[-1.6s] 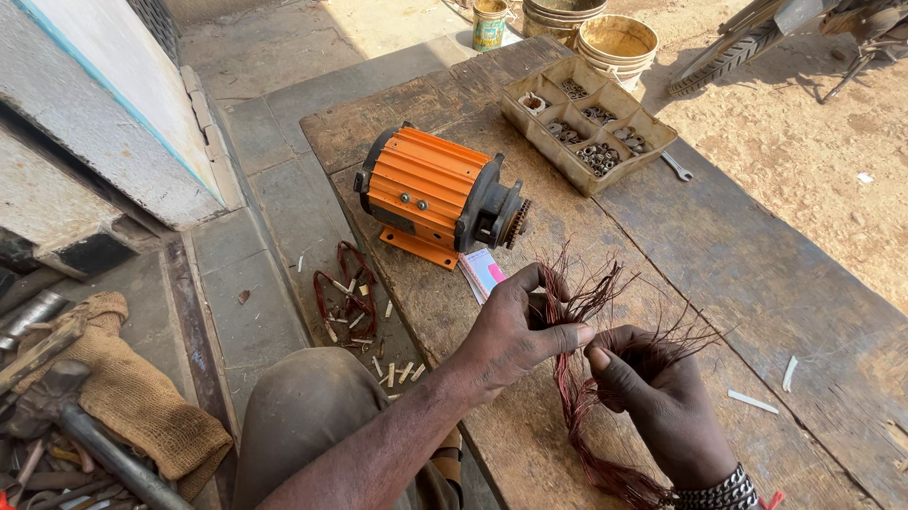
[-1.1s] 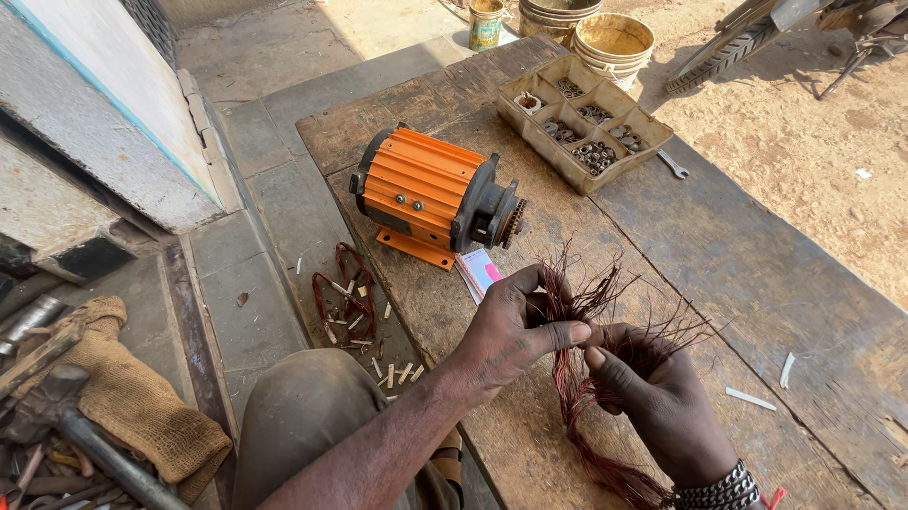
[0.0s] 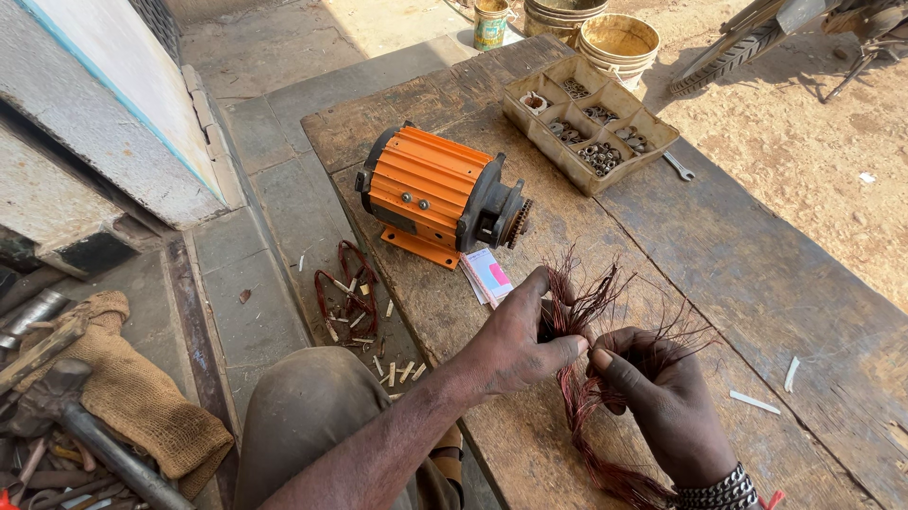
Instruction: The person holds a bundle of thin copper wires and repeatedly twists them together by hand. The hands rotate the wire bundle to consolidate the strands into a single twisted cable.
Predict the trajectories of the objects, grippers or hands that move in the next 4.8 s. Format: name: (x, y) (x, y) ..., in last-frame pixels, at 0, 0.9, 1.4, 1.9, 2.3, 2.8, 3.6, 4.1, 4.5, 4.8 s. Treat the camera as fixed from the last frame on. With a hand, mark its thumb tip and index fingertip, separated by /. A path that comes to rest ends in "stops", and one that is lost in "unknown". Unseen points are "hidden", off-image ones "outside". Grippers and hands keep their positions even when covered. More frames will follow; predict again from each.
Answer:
left hand: (581, 344)/(571, 303) (585, 345)/(563, 284) (588, 345)/(580, 309) (590, 339)/(579, 304) (594, 343)/(583, 307) (587, 344)/(585, 330) (591, 357)/(587, 340) (592, 351)/(593, 343) stops
right hand: (600, 355)/(593, 356) (600, 354)/(590, 359) (602, 362)/(595, 356) (599, 357)/(587, 356) (594, 367)/(583, 362) (608, 353)/(601, 352) (622, 351)/(611, 337) (636, 339)/(620, 359) (625, 344)/(614, 343) (612, 352)/(633, 374)

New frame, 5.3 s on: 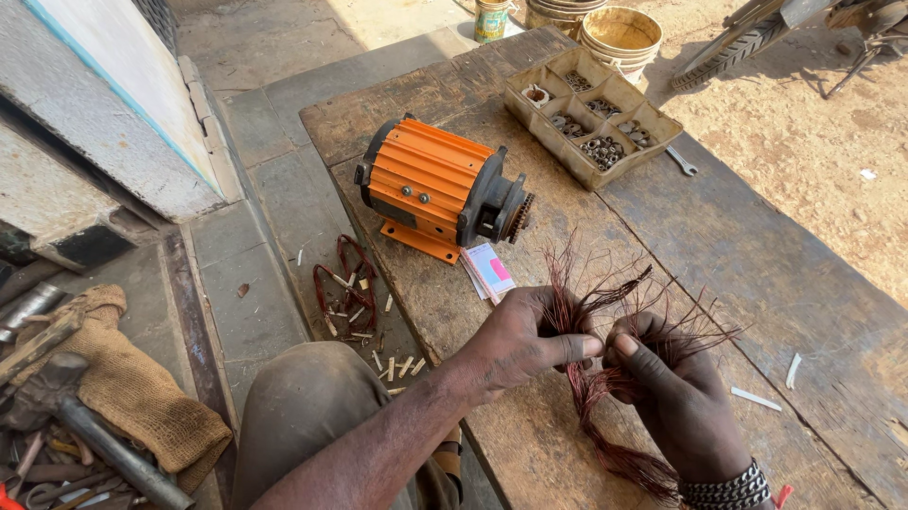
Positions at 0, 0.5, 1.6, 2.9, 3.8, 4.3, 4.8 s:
left hand: (597, 350)/(589, 334) (593, 338)/(590, 331) (597, 350)/(587, 330) (589, 329)/(590, 311) stops
right hand: (623, 335)/(611, 337) (614, 353)/(600, 340) (617, 355)/(601, 341) (665, 326)/(635, 366) (656, 357)/(634, 368) (645, 348)/(636, 349) (634, 332)/(629, 337)

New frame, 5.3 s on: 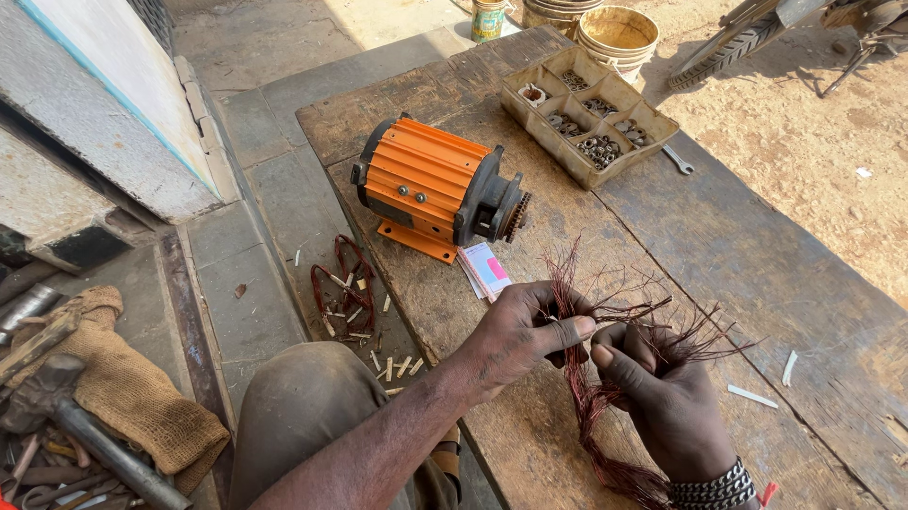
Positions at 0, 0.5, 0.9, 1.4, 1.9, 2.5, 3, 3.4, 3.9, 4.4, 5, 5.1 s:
left hand: (590, 324)/(590, 321) (588, 328)/(587, 317) (589, 324)/(588, 312) (586, 331)/(585, 313) (586, 334)/(583, 315) (590, 337)/(583, 319) (585, 336)/(580, 316) (586, 336)/(577, 320) (578, 330)/(572, 315) (582, 334)/(581, 323) (579, 329)/(574, 315) (579, 331)/(573, 314)
right hand: (604, 354)/(600, 350) (634, 358)/(624, 342) (602, 357)/(596, 354) (635, 347)/(623, 359) (634, 358)/(604, 335) (607, 366)/(602, 365) (621, 362)/(603, 345) (607, 340)/(601, 353) (656, 355)/(635, 361) (622, 333)/(620, 331) (639, 337)/(615, 339) (638, 341)/(614, 338)

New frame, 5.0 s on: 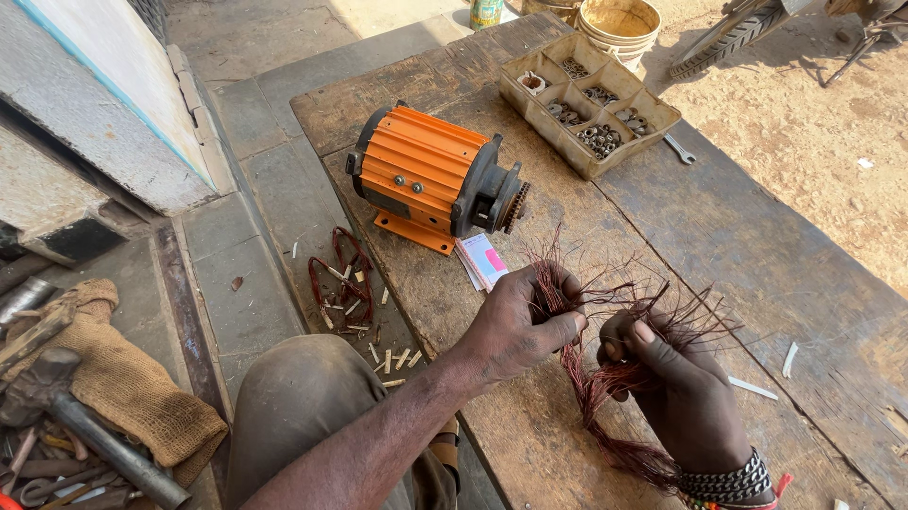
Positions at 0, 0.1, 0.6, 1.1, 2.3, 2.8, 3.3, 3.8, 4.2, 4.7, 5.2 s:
right hand: (642, 327)/(618, 329) (642, 332)/(617, 329) (627, 339)/(622, 321) (650, 338)/(643, 338) (627, 333)/(617, 329) (628, 345)/(618, 336) (623, 331)/(612, 330) (627, 327)/(619, 319) (625, 328)/(620, 320) stops

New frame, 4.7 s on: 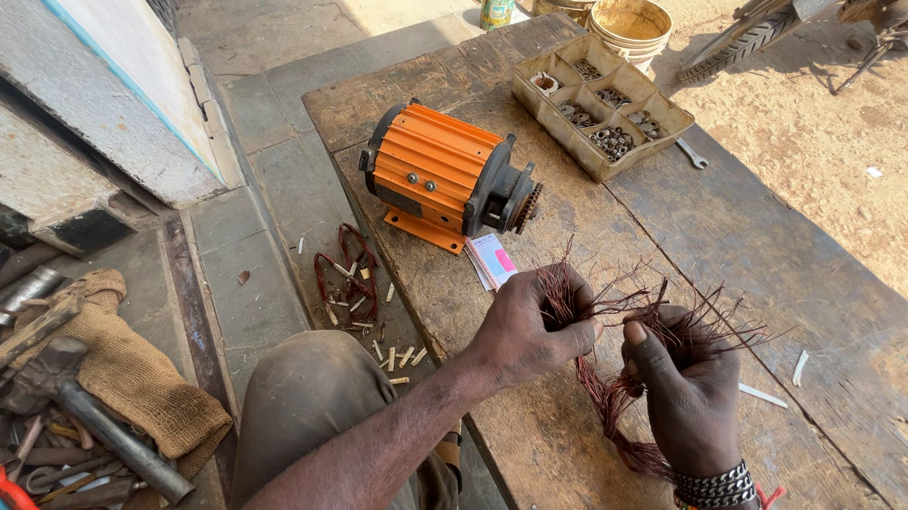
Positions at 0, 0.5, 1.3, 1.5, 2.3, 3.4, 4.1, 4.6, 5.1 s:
right hand: (632, 329)/(630, 327) (634, 332)/(637, 327) (623, 335)/(621, 332) (626, 331)/(623, 328) (645, 342)/(634, 338) (597, 362)/(598, 354) (597, 365)/(595, 360) (653, 333)/(638, 347) (602, 362)/(599, 348)

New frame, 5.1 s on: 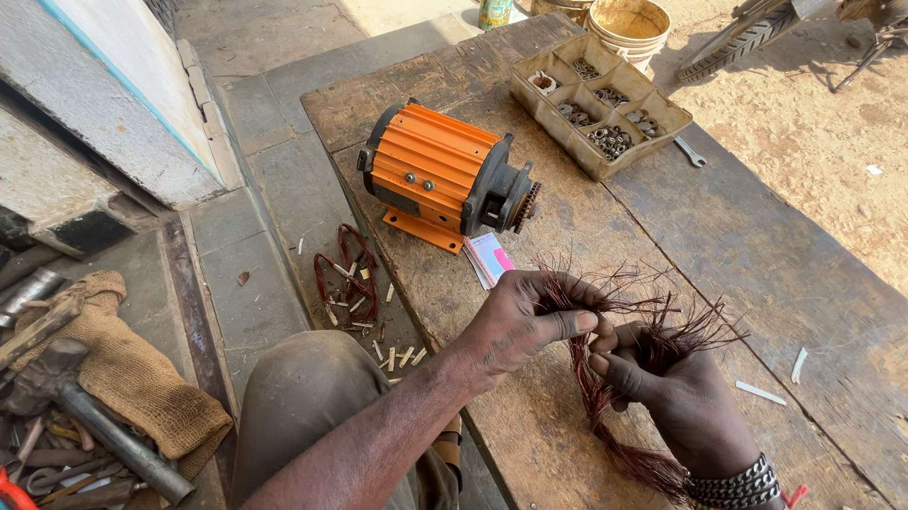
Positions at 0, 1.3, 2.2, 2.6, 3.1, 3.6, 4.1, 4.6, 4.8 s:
right hand: (600, 361)/(597, 347) (614, 360)/(606, 351) (612, 353)/(609, 347) (680, 363)/(656, 365) (642, 346)/(624, 343) (612, 370)/(612, 362) (655, 343)/(632, 352) (622, 351)/(613, 344) (670, 338)/(656, 351)

